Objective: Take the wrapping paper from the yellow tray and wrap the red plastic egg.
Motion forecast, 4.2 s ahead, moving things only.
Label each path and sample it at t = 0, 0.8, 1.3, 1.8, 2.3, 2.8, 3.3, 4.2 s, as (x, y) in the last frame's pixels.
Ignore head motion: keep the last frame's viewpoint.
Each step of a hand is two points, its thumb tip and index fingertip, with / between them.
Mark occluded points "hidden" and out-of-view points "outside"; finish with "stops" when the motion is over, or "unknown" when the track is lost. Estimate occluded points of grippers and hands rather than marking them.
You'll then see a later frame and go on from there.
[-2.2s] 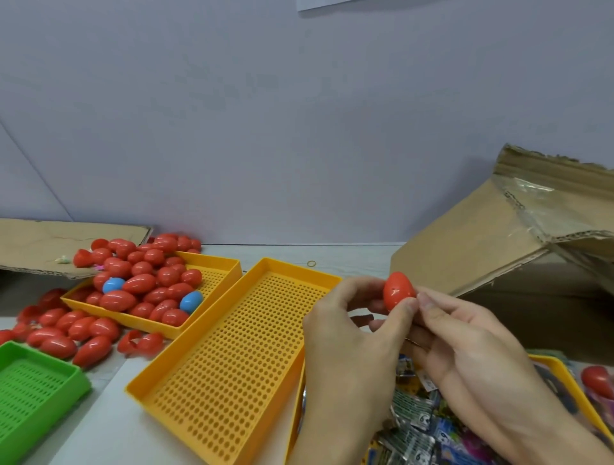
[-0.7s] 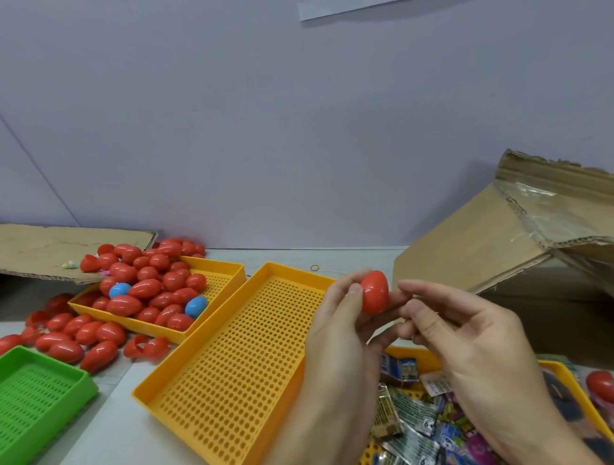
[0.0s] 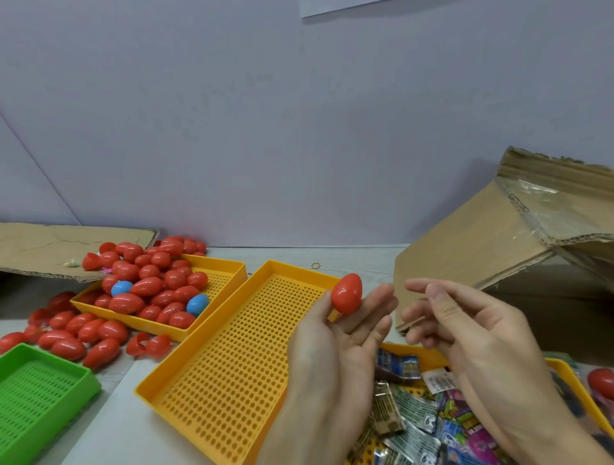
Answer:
red plastic egg: (346, 293) (320, 287) (317, 286) (354, 323) (347, 321) (360, 326) (362, 329) (358, 325)
yellow printed wrapper sleeve: hidden (375, 401) (381, 358) (408, 314) (393, 304) (408, 316) (416, 318) (415, 306)
left hand: (340, 286)/(366, 282) (339, 286)/(317, 264) (325, 283)/(316, 268) (401, 297)/(397, 311) (388, 286)/(388, 317) (405, 293)/(401, 338) (413, 293)/(399, 352) (410, 296)/(410, 295)
right hand: (437, 291)/(405, 281) (348, 421)/(353, 389) (389, 332)/(393, 377) (415, 298)/(396, 330) (396, 320)/(392, 281) (415, 327)/(412, 263) (432, 311)/(410, 272) (424, 306)/(420, 255)

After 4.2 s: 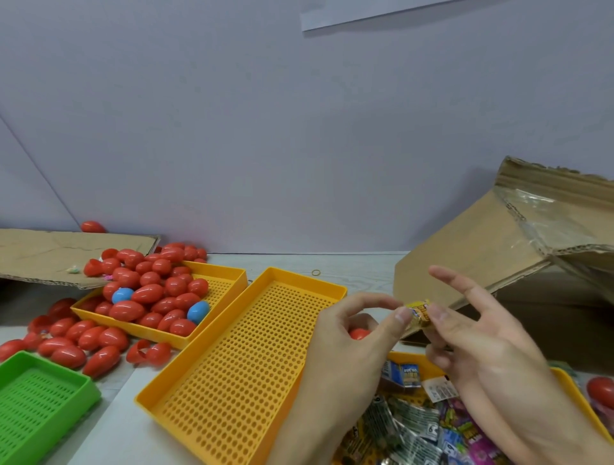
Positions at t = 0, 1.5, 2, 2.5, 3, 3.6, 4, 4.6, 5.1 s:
red plastic egg: (359, 334) (345, 326) (354, 325) (381, 309) (392, 316) (390, 316) (390, 314) (402, 316) (401, 316)
yellow printed wrapper sleeve: (415, 315) (391, 315) (409, 317) (420, 306) (420, 306) (410, 310) (411, 311) (420, 310) (418, 310)
left hand: (410, 305)/(410, 304) (378, 295)/(390, 295) (393, 298)/(393, 296) (404, 318)/(393, 296) (407, 312)/(398, 295) (416, 314)/(398, 295) (413, 320)/(393, 294) (423, 321)/(409, 303) (423, 319)/(407, 303)
right hand: (424, 315)/(420, 265) (405, 329)/(389, 320) (424, 313)/(404, 308) (435, 302)/(420, 290) (433, 303)/(421, 286) (426, 311)/(414, 291) (436, 307)/(417, 286) (436, 309)/(422, 286) (435, 309)/(421, 285)

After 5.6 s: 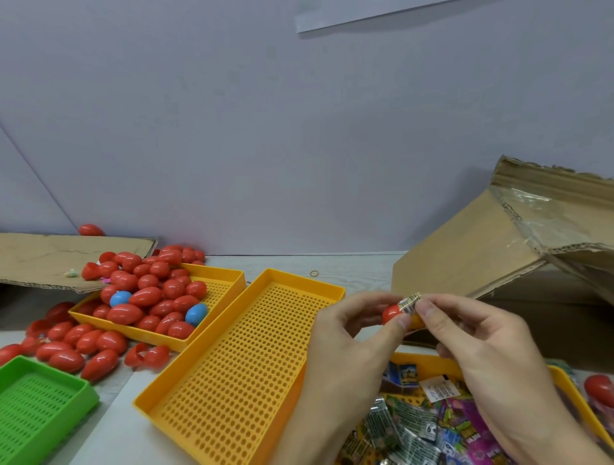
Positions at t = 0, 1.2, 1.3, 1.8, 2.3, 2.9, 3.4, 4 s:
red plastic egg: (397, 315) (407, 314) (405, 315) (405, 307) (407, 308) (395, 311) stops
yellow printed wrapper sleeve: (412, 311) (408, 305) (406, 307) (408, 302) (409, 302) (398, 303) stops
left hand: (416, 315)/(413, 298) (398, 292)/(396, 299) (392, 289)/(406, 295) (382, 289)/(395, 295) (395, 296)/(405, 301) (411, 299)/(418, 304) (405, 296)/(423, 306) (377, 290)/(421, 317)
right hand: (428, 308)/(413, 291) (382, 334)/(393, 294) (380, 334)/(389, 294) (384, 332)/(395, 286) (384, 332)/(395, 287) (390, 337)/(394, 287) (385, 342)/(387, 287) (374, 347)/(389, 284)

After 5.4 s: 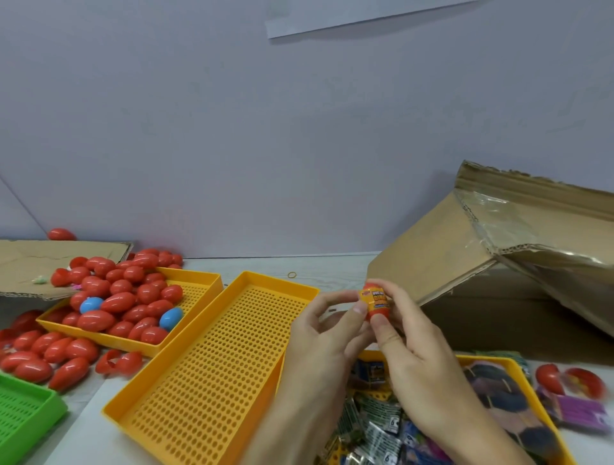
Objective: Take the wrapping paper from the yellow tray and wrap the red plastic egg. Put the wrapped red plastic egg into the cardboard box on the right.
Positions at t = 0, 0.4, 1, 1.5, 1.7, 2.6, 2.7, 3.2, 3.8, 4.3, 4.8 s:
red plastic egg: (375, 302) (365, 251) hidden hidden hidden hidden hidden hidden hidden hidden hidden
yellow printed wrapper sleeve: (375, 300) (367, 249) hidden hidden hidden hidden hidden hidden hidden hidden hidden
red plastic egg: hidden hidden hidden hidden hidden (319, 266) (301, 277) (311, 284) (320, 319) (318, 317) (325, 321)
green printed wrapper sleeve: hidden hidden hidden (313, 345) (313, 345) (313, 345) (313, 345) (319, 342) (374, 319) (371, 315) (370, 316)
left hand: (369, 303)/(365, 297) (371, 246)/(367, 246) (371, 235)/(380, 230) (180, 278)/(182, 270) (176, 280)/(180, 271) (337, 265)/(313, 260) (320, 285)/(298, 272) (331, 296)/(312, 269) (365, 300)/(365, 304) (356, 303)/(354, 319) (363, 312)/(361, 318)
right hand: (370, 308)/(360, 278) (380, 290)/(373, 272) (344, 294)/(326, 289) (377, 308)/(354, 306) (376, 306)/(353, 303) (350, 333)/(337, 338) (342, 340)/(327, 345) (319, 354)/(306, 336) (371, 313)/(379, 283) (375, 307)/(384, 282) (375, 311)/(378, 283)

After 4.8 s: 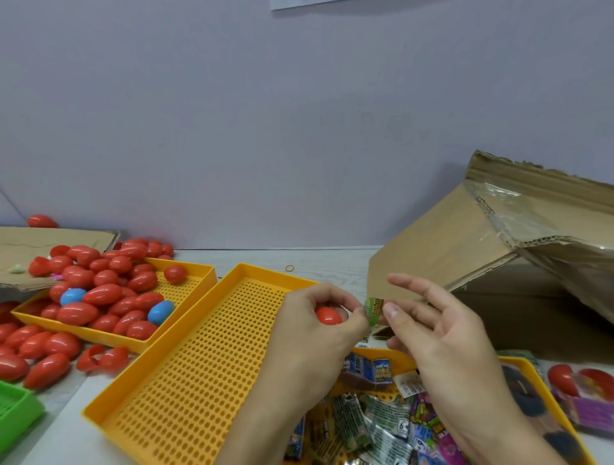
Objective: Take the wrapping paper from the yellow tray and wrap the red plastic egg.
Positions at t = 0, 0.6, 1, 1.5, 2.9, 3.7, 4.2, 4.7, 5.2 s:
green printed wrapper sleeve: (375, 312) (377, 316) (381, 309) (372, 307) (372, 313) (363, 312) (364, 318) (375, 313) (389, 299)
left hand: (370, 308)/(369, 314) (380, 290)/(382, 308) (385, 302)/(375, 310) (365, 303)/(367, 307) (370, 296)/(376, 284) (357, 301)/(368, 288) (358, 300)/(370, 292) (367, 300)/(381, 295) (348, 304)/(370, 286)
right hand: (383, 306)/(387, 277) (379, 308)/(396, 272) (381, 308)/(401, 273) (380, 308)/(396, 276) (392, 313)/(371, 272) (381, 316)/(373, 278) (377, 320)/(354, 318) (387, 309)/(367, 304) (407, 295)/(390, 288)

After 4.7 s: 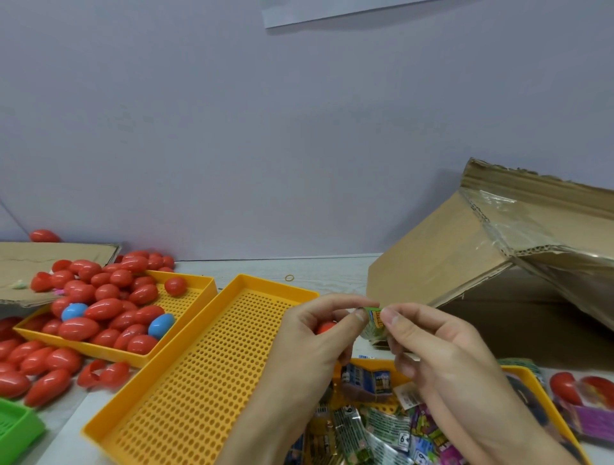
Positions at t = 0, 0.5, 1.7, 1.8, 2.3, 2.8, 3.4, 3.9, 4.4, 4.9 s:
red plastic egg: (327, 329) (337, 326) (365, 317) (364, 316) (367, 312) (369, 313) stops
green printed wrapper sleeve: (374, 323) (387, 309) (384, 311) (382, 311) (388, 308) (387, 308) (387, 314) (385, 316) (384, 316) (390, 309)
left hand: (365, 311)/(379, 306) (345, 316)/(368, 298) (395, 326)/(374, 301) (390, 325)/(373, 302) (392, 315)/(377, 298) (384, 327)/(369, 295) (388, 337)/(374, 305) (387, 334)/(374, 308) (389, 335)/(376, 309) (391, 326)/(377, 310)
right hand: (384, 321)/(364, 316) (403, 307)/(387, 299) (396, 308)/(389, 294) (393, 309)/(387, 294) (391, 310)/(386, 291) (382, 315)/(384, 306) (398, 304)/(387, 291) (399, 305)/(387, 293) (395, 305)/(385, 298) (382, 318)/(386, 296)

